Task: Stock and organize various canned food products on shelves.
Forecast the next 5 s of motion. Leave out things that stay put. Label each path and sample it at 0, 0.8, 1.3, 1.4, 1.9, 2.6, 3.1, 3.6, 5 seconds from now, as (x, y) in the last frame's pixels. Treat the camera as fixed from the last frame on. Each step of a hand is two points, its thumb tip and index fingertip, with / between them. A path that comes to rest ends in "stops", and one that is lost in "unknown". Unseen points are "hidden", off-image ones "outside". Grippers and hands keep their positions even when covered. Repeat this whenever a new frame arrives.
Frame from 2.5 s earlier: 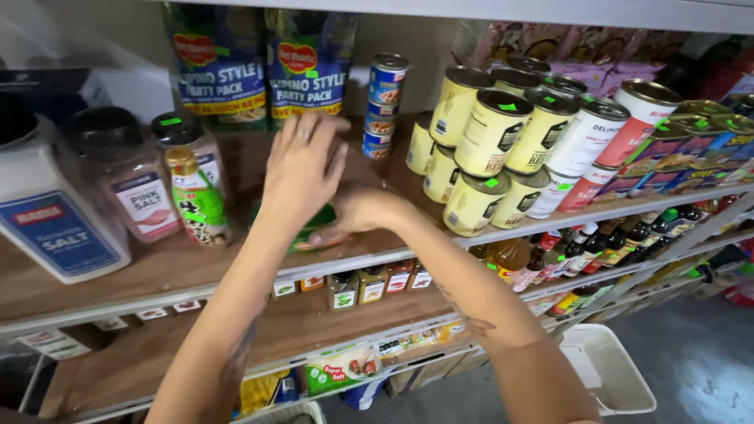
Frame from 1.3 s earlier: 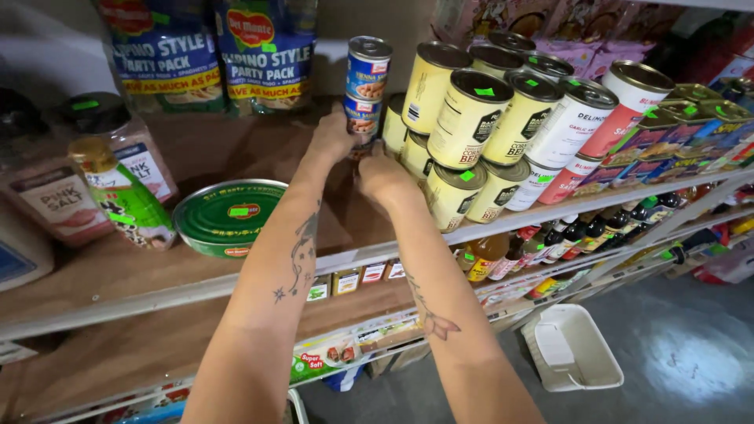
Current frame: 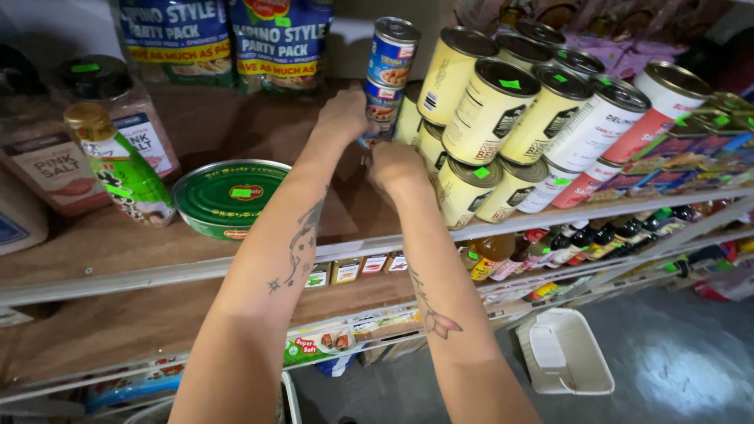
blue Vienna sausage can: hidden outside outside outside outside outside outside outside (383, 210)
blue Vienna sausage can: hidden outside outside outside outside outside outside outside (403, 180)
left hand: (378, 125)/(359, 93) outside outside outside outside outside outside outside (403, 224)/(386, 175)
right hand: (375, 163)/(380, 158) outside outside outside outside outside outside outside (394, 187)/(418, 124)

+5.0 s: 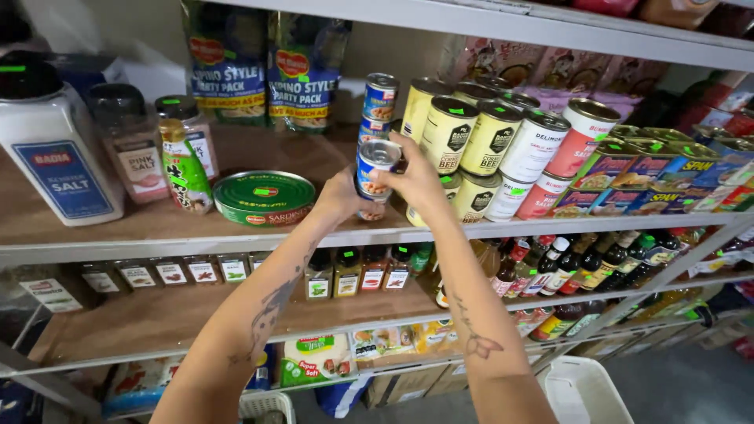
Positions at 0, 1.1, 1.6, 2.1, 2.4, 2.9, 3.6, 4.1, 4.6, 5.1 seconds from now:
blue Vienna sausage can: (371, 206) (372, 212) (374, 194) (377, 179) (378, 175) stops
blue Vienna sausage can: (377, 168) (373, 177) (378, 160) (382, 149) (383, 146) (384, 144) (384, 143) (362, 151) stops
left hand: (382, 209)/(371, 175) (379, 218)/(357, 195) (374, 193)/(357, 174) (372, 180)/(362, 163) (371, 177)/(363, 162) (369, 180)/(362, 164) (373, 181)/(362, 168) (358, 176)/(353, 167) outside outside
right hand: (372, 176)/(391, 135) (379, 191)/(407, 148) (383, 195)/(385, 192) (380, 200)/(387, 175) (379, 197)/(390, 172) (372, 197)/(388, 171) (370, 197)/(386, 170) (380, 192)/(377, 181) unknown

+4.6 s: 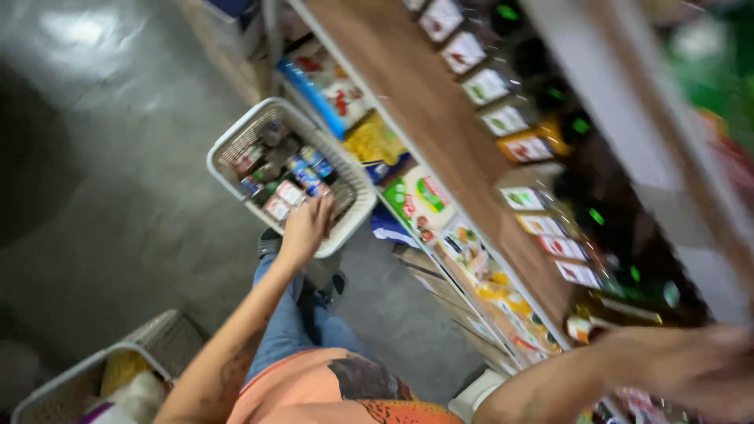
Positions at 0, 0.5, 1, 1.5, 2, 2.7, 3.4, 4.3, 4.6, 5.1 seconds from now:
blue Vienna sausage can: (318, 190) (318, 190) (326, 183) (322, 186) (386, 172) outside outside outside outside outside
left hand: (331, 200)/(330, 216) (307, 231)/(304, 238) (315, 219)/(313, 219) (308, 202)/(306, 199) (376, 202)/(379, 150) outside outside outside outside outside

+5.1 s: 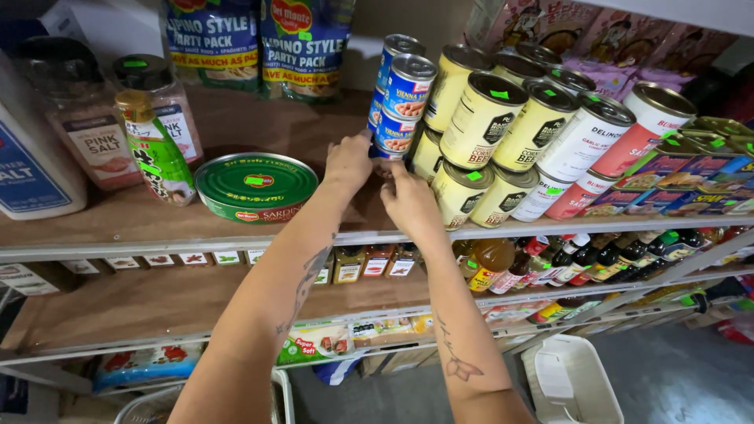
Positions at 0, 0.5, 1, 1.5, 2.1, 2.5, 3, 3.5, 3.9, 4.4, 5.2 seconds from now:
stack of three blue sausage cans: (390, 68) (390, 68) (390, 68) (390, 68) (386, 75) (389, 78) (388, 69) (387, 85) (387, 85) (387, 85) hidden
left hand: (375, 161)/(368, 138) (370, 146)/(361, 131) (360, 110)/(357, 134) (361, 112)/(357, 137) (397, 46)/(391, 65) (395, 48)/(396, 70) (394, 46)/(386, 78) (364, 51)/(368, 68) (369, 108)/(389, 127) (315, 390)/(320, 405) outside
right hand: (385, 187)/(381, 162) (391, 183)/(399, 158) (387, 183)/(398, 158) (384, 189)/(397, 165) (386, 190)/(405, 151) (386, 188)/(404, 154) (388, 184)/(406, 147) (388, 179)/(405, 146) (386, 186)/(399, 166) (376, 237)/(379, 226) outside

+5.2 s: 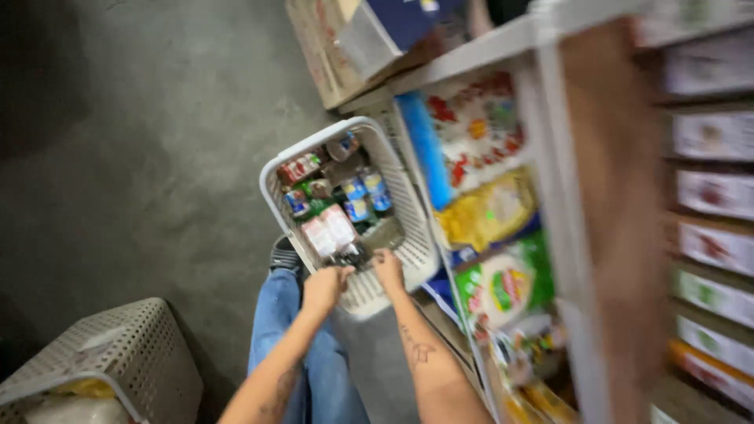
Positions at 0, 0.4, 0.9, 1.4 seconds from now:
blue Vienna sausage can: (359, 210) (363, 206) (371, 222) (405, 251)
left hand: (346, 273)/(341, 275) (337, 244)/(335, 229) (333, 221)/(325, 206) (378, 238)/(385, 253)
right hand: (377, 256)/(379, 249) (354, 216)/(374, 202) (366, 224)/(378, 222) (400, 265)/(415, 233)

